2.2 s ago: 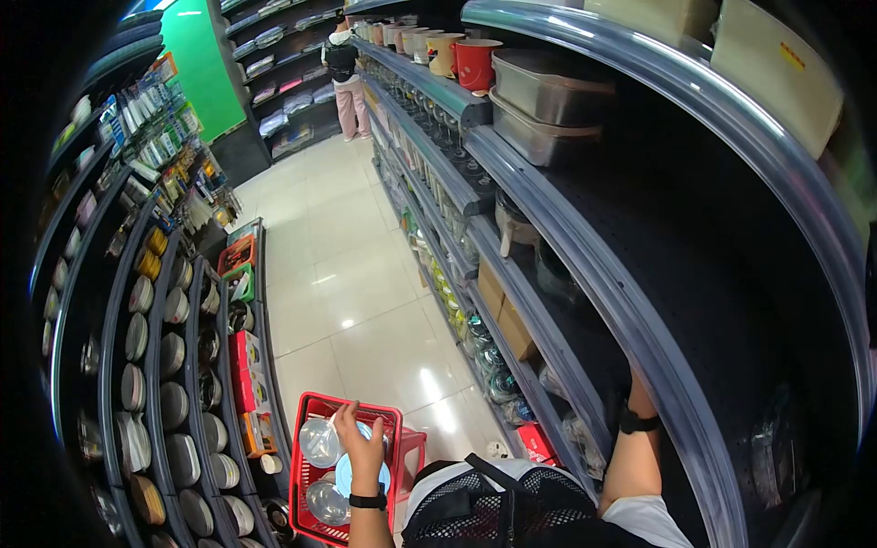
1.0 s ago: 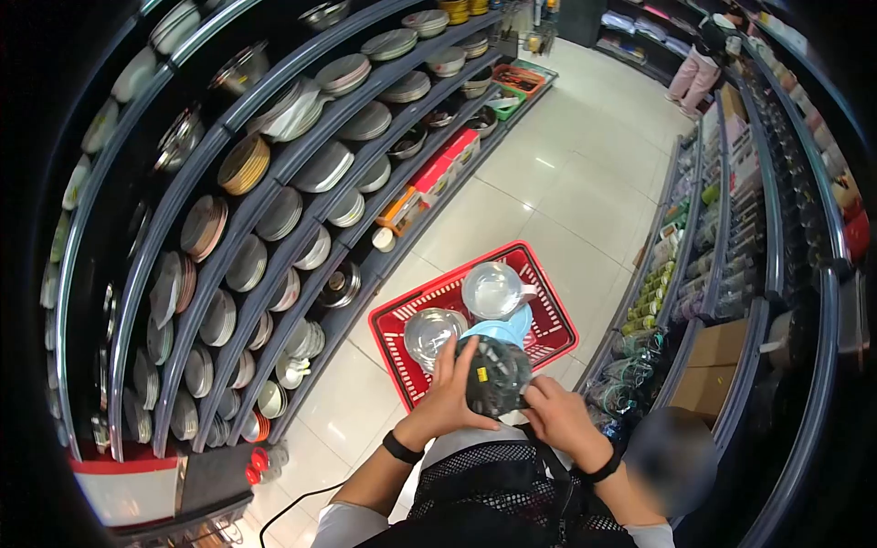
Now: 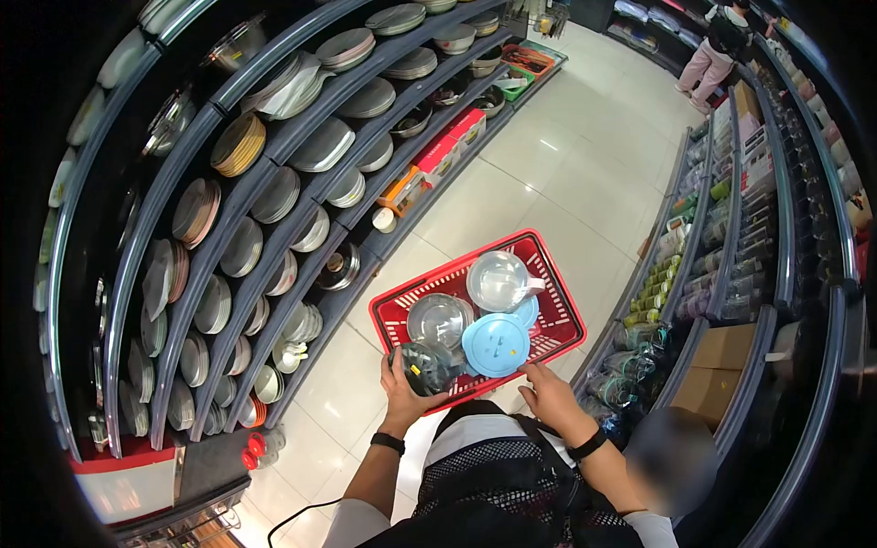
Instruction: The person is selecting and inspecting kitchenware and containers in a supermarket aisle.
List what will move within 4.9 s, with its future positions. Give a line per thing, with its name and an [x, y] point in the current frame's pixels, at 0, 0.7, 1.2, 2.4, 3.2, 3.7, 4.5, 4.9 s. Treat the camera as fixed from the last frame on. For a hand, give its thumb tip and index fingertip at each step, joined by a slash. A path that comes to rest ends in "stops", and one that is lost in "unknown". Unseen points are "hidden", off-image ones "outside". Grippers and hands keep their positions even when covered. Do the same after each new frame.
dark green lidded mug in plastic wrap: [425, 369] [437, 369] [563, 329] [548, 323] [544, 330] stops
beige steel mug with clear lid: [787, 352] [787, 352] [787, 352] [787, 352] [790, 349] [800, 352] [560, 346] [462, 368]
left hand: [444, 394]/[396, 345] [464, 393]/[411, 350] [572, 362]/[556, 300] [559, 350]/[546, 304] [517, 365]/[509, 345] [549, 366]/[547, 347] [521, 350]/[515, 332] [455, 392]/[436, 361]
right hand: [521, 387]/[520, 366] [543, 397]/[545, 378] [579, 409]/[585, 393] [730, 398]/[740, 391] [782, 357]/[778, 368] [792, 378]/[788, 378] [583, 392]/[597, 384] [511, 380]/[514, 368]

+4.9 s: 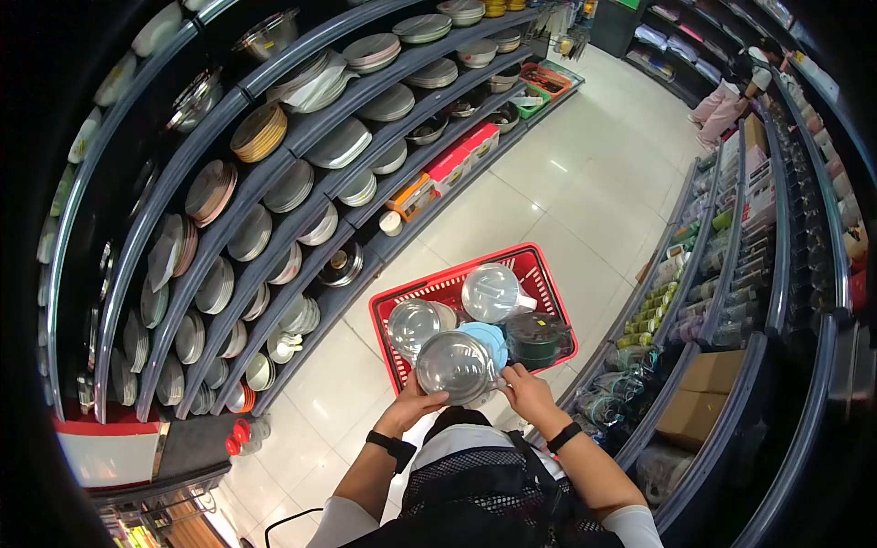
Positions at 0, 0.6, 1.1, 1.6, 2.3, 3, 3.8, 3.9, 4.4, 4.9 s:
beige steel mug with clear lid: [455, 367] [455, 370] [465, 362] [471, 369] [471, 385] [477, 379] stops
dark green lidded mug in plastic wrap: [762, 449] [762, 449] [762, 449] [762, 449] [749, 453] [743, 466] [552, 337] [523, 319] [486, 312] [464, 306]
left hand: [446, 390]/[430, 360] [448, 395]/[421, 363] [460, 389]/[438, 337] [458, 392]/[455, 341] [466, 401]/[458, 354] [596, 435]/[607, 396] [545, 333]/[522, 304] [516, 316]/[491, 290] [474, 303]/[464, 288] [446, 285]/[433, 279]
right hand: [501, 383]/[505, 373] [493, 383]/[495, 362] [491, 388]/[496, 362] [586, 405]/[605, 386] [735, 480]/[733, 483] [724, 505]/[723, 500] [585, 421]/[595, 405] [585, 421]/[594, 407] [599, 424]/[606, 412] [603, 425]/[610, 413]

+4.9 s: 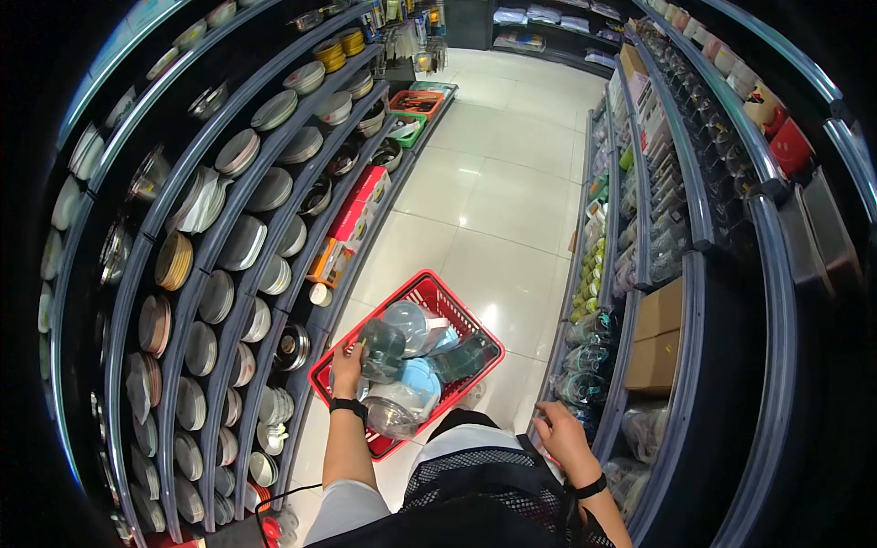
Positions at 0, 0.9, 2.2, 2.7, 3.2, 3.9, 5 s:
beige steel mug with clear lid: [393, 411] [393, 411] [385, 418] [387, 419] [366, 422] [458, 374] [706, 451]
dark green lidded mug in plastic wrap: [381, 351] [400, 352] [394, 358] stops
left hand: [357, 339]/[348, 337] [409, 350]/[369, 329] [395, 412]/[347, 399] [373, 414]/[357, 408] [356, 429]/[332, 409] [416, 368]/[408, 338] [730, 431]/[731, 397]
right hand: [534, 417]/[538, 403] [542, 426]/[546, 411] [464, 419]/[459, 393] [424, 425]/[423, 393] [414, 427]/[411, 405] [503, 410]/[510, 399] [688, 488]/[702, 484]

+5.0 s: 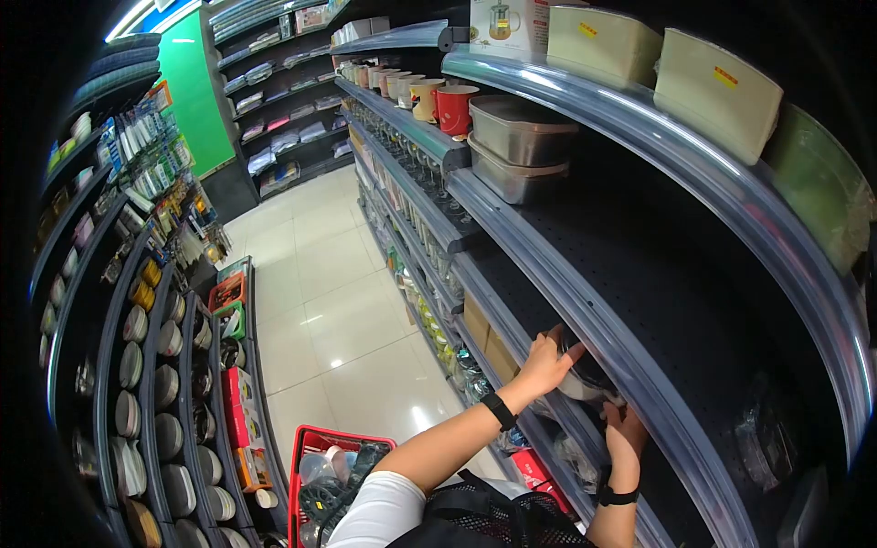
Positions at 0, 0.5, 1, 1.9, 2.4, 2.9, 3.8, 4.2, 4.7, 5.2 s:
beige steel mug with clear lid: [582, 373] [569, 353] [517, 277] [496, 245] [497, 249] [502, 247] [496, 251] [483, 249] [491, 249] [491, 249]
left hand: [579, 344]/[561, 321] [483, 372]/[482, 357] [364, 453]/[367, 447] [372, 466]/[371, 459] [365, 471]/[365, 464] [364, 471]/[364, 465] [360, 473]/[360, 467] [337, 473]/[336, 466] [315, 505]/[291, 515] [307, 508]/[293, 511]
right hand: [611, 404]/[622, 389] [587, 390]/[604, 374] [515, 312]/[533, 307] [494, 277]/[503, 277] [506, 276]/[512, 276] [514, 253]/[522, 231] [513, 255]/[496, 241] [486, 278]/[476, 251] [372, 487]/[347, 468] [355, 504]/[346, 486]

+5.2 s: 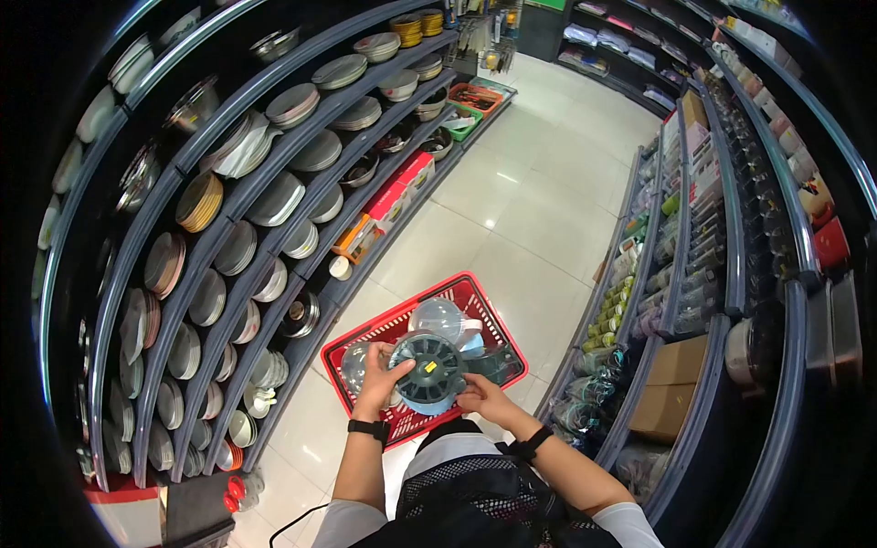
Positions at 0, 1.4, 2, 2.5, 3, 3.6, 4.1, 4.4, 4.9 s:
dark green lidded mug in plastic wrap: [493, 366] [496, 369] [495, 368] [556, 376] [662, 412] [747, 440] [755, 424] [749, 419] [747, 416]
dark green lidded mug in plastic wrap: [428, 370] [721, 421] stops
left hand: [411, 359]/[392, 346] [484, 398]/[489, 351] [479, 389]/[482, 350] [526, 411]/[557, 381] [624, 446]/[668, 442] [598, 457]/[617, 445] [585, 450]/[599, 441] [581, 447]/[595, 438] [565, 431]/[577, 419]
right hand: [456, 398]/[460, 370] [741, 465]/[734, 448] [749, 435]/[749, 438] [627, 423]/[647, 400] [674, 442]/[685, 426] [747, 474]/[751, 460] [737, 486]/[744, 471] [740, 479]/[748, 470] [745, 460]/[755, 449]

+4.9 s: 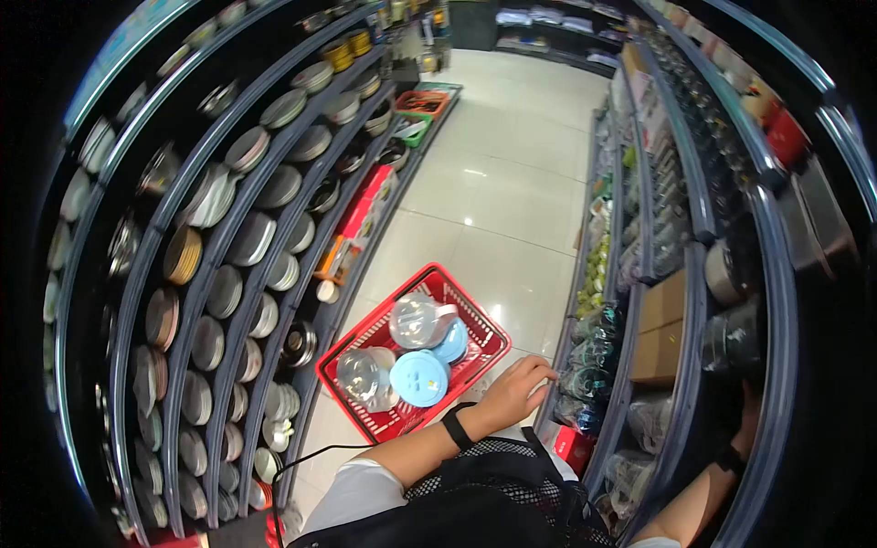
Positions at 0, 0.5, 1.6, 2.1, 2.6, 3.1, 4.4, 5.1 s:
pink steel mug with clear lid: [417, 321] [417, 321] [427, 313] [424, 312] [507, 316] [669, 424] [704, 454] [720, 435]
left hand: [541, 388]/[550, 374] [405, 360]/[383, 341] [414, 305]/[401, 306] [415, 305]/[408, 302] [486, 317]/[485, 291] [652, 430]/[649, 368] [719, 433]/[712, 416] [617, 413]/[615, 405]
right hand: [757, 385]/[766, 372] [724, 394]/[733, 385] [554, 406]/[564, 387] [546, 404]/[554, 385] [556, 402]/[588, 370] [676, 465]/[706, 453] [693, 491]/[702, 486] [689, 492]/[710, 478]

